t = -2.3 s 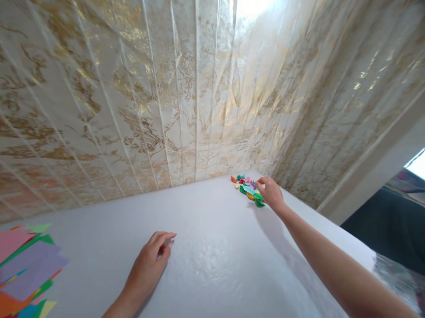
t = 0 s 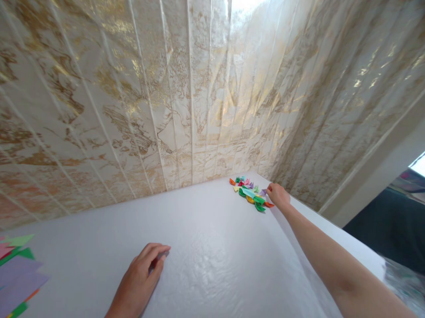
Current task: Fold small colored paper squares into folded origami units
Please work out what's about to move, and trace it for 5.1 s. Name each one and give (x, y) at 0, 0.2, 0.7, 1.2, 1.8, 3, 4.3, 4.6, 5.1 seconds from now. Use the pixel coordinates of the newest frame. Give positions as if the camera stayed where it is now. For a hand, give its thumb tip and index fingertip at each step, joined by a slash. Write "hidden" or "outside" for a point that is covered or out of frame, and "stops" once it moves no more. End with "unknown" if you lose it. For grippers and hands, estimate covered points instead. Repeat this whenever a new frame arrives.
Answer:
orange paper square: outside outside outside outside outside outside (32, 279) (157, 243) (153, 250)
left hand: (164, 257)/(170, 249) (164, 257)/(171, 250) (164, 257)/(170, 250) (164, 256)/(170, 250) (163, 260)/(173, 254) (149, 266)/(160, 253) (4, 286)/(9, 284) (145, 238)/(146, 241) (145, 238)/(147, 240)
right hand: (268, 190)/(268, 192) (267, 189)/(267, 191) (266, 191)/(266, 192) (273, 187)/(272, 190) (236, 199)/(236, 200) (154, 269)/(151, 264) (153, 270)/(147, 264) (175, 246)/(167, 223) (169, 255)/(153, 254)

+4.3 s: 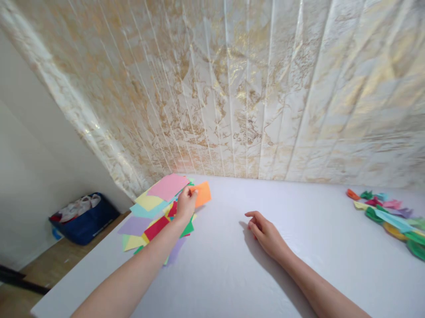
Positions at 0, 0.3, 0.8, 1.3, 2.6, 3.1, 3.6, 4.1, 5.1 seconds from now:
orange paper square: (201, 193) (252, 208) (248, 212) (253, 209) (257, 211) stops
left hand: (196, 191)/(196, 191) (247, 200)/(246, 204) (245, 200)/(245, 203) (249, 203)/(249, 208) (259, 211)/(262, 210) (259, 212)/(262, 209) (258, 213)/(262, 208) (257, 212)/(260, 208) (255, 211)/(257, 203)
right hand: (250, 223)/(245, 218) (266, 218)/(261, 198) (261, 221)/(249, 214) (261, 207)/(264, 213) (265, 205)/(266, 211) (264, 206)/(266, 211) (264, 206)/(264, 204) (263, 206)/(263, 212) (265, 205)/(266, 211)

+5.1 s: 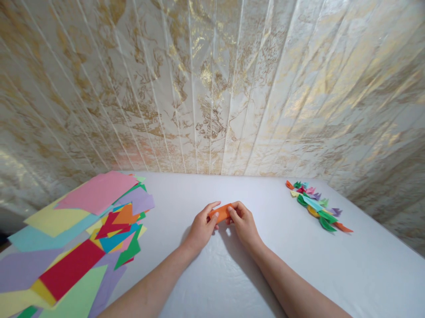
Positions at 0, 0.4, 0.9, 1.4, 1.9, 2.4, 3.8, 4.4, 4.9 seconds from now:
orange paper square: (222, 213) (224, 211) (223, 211) (221, 213) (219, 211) (221, 212) (212, 214) (216, 211) (219, 212)
left hand: (218, 214)/(220, 204) (220, 210)/(219, 215) (220, 212)/(220, 217) (220, 213)/(219, 218) (219, 210)/(218, 215) (221, 211)/(219, 217) (207, 203)/(204, 207) (216, 209)/(216, 213) (217, 210)/(222, 215)
right hand: (228, 207)/(228, 212) (231, 205)/(231, 210) (231, 205)/(230, 210) (224, 210)/(225, 213) (226, 208)/(225, 218) (225, 210)/(228, 215) (228, 215)/(224, 209) (224, 214)/(219, 217) (224, 212)/(227, 218)

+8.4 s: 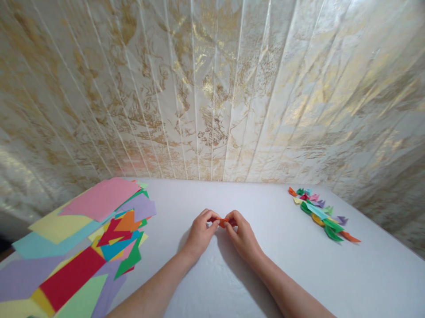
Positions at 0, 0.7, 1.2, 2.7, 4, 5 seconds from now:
right hand: (226, 222)/(226, 223) (229, 224)/(227, 222) (229, 223)/(228, 225) (227, 219)/(228, 223) (227, 224)/(224, 227) (226, 227)/(224, 232)

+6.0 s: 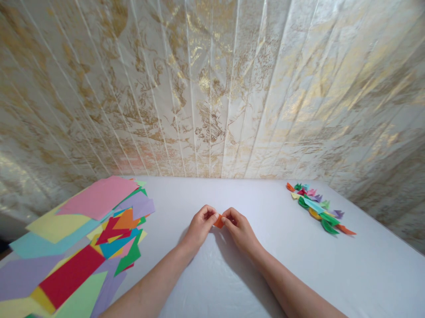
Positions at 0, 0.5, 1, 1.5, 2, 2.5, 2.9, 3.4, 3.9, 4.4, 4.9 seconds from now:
left hand: (219, 215)/(216, 218) (220, 215)/(218, 221) (221, 214)/(220, 219) (217, 212)/(215, 217) (223, 218)/(220, 224) (222, 218)/(219, 224) (224, 220)/(222, 227) (219, 216)/(217, 222) (221, 220)/(220, 225) (217, 220)/(219, 217) (214, 223)/(218, 226)
right hand: (223, 218)/(223, 224) (224, 215)/(225, 221) (227, 211)/(225, 218) (227, 211)/(225, 213) (223, 216)/(225, 220) (228, 214)/(226, 221) (230, 218)/(229, 221) (228, 215)/(226, 218) (230, 217)/(228, 219) (227, 219)/(224, 223) (225, 225)/(223, 230)

